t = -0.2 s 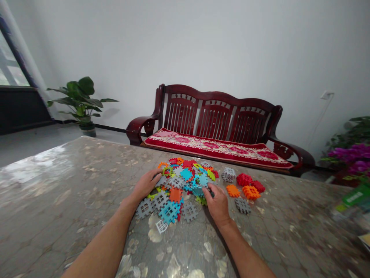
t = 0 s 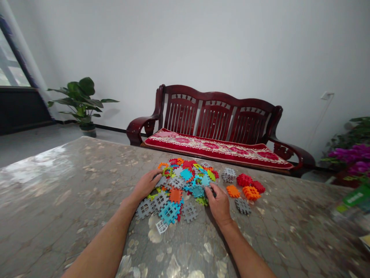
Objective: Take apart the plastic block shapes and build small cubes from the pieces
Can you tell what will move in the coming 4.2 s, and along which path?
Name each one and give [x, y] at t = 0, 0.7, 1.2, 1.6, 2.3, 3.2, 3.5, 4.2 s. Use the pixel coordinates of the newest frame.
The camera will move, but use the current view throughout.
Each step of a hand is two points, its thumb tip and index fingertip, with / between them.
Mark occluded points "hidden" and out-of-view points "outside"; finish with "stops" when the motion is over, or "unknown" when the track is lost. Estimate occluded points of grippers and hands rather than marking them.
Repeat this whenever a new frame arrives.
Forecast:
light blue solid tile: [205, 181] [196, 197] [196, 197] [196, 197] [196, 197] [193, 207] [192, 212] [192, 212]
blue tile with round hole: [198, 182] [198, 182] [198, 182] [198, 182] [197, 185] [196, 189] [196, 193] [193, 196]
right hand: [207, 187]/[206, 185] [212, 188]/[214, 177] [207, 196]/[199, 190] [204, 195]/[200, 184] [200, 192]/[200, 177] [201, 192]/[196, 185] [200, 190]/[197, 185] [212, 180]/[207, 178]

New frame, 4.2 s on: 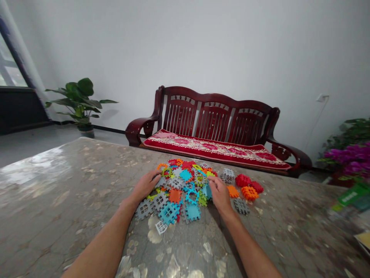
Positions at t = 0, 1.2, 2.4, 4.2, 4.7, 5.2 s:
blue tile with round hole: [193, 196] [193, 196] [193, 197] hidden [258, 206] [258, 207]
right hand: [211, 180]/[206, 178] [209, 186]/[204, 185] [195, 203]/[193, 184] unknown

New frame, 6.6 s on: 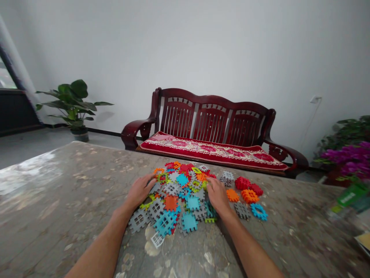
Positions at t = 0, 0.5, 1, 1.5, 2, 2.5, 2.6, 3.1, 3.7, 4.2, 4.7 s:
gray lattice tile: [204, 168] [203, 167] [205, 169] [228, 173] stops
right hand: [209, 184]/[205, 178] [204, 169]/[204, 164] [203, 172]/[204, 168] [226, 176]/[232, 170] [227, 176]/[233, 169] [212, 184]/[207, 178] [212, 186]/[206, 180] [199, 191]/[199, 180] [206, 190]/[208, 177] stops

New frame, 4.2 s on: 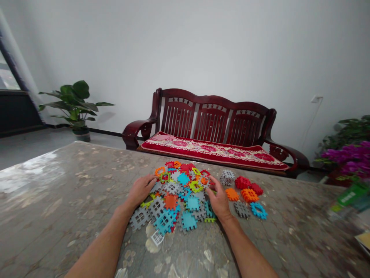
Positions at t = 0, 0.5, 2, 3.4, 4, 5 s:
blue tile with arched opening: hidden hidden hidden [189, 187] [200, 189] [200, 189]
right hand: [208, 188]/[209, 176] [206, 190]/[206, 177] [206, 187]/[202, 185] [194, 186]/[190, 185] [207, 181]/[204, 179] [170, 236]/[169, 209]

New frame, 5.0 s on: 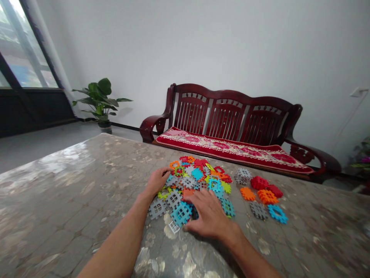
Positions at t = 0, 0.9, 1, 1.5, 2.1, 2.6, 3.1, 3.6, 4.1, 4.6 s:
blue tile with round hole: [185, 208] [185, 201] [187, 197] [213, 183] [213, 188] [214, 188] [214, 192] stops
right hand: [187, 226]/[185, 201] [192, 210]/[186, 191] [195, 206]/[189, 186] [223, 189]/[216, 169] [220, 193]/[212, 177] [216, 189]/[213, 178] [219, 190]/[211, 181] [218, 185]/[213, 179] [217, 197]/[211, 181] [219, 198]/[212, 180]

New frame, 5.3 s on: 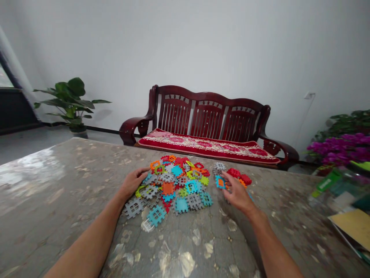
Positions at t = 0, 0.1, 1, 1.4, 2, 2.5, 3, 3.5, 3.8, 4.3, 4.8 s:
blue tile with round hole: [220, 182] [232, 184] [245, 196] [244, 196] [244, 195] [244, 195] [244, 195] hidden hidden hidden hidden
blue tile with arched opening: [193, 186] [193, 186] [193, 186] [193, 186] [193, 186] [192, 186] [216, 181] [245, 194] stops
right hand: [225, 189]/[221, 172] [236, 191]/[233, 173] [250, 201]/[251, 183] [249, 202]/[248, 184] [214, 194]/[208, 180] [200, 193]/[188, 180] [221, 190]/[219, 173] [250, 200]/[252, 182] [253, 202]/[251, 183] [239, 195]/[246, 183] [238, 192]/[239, 183]

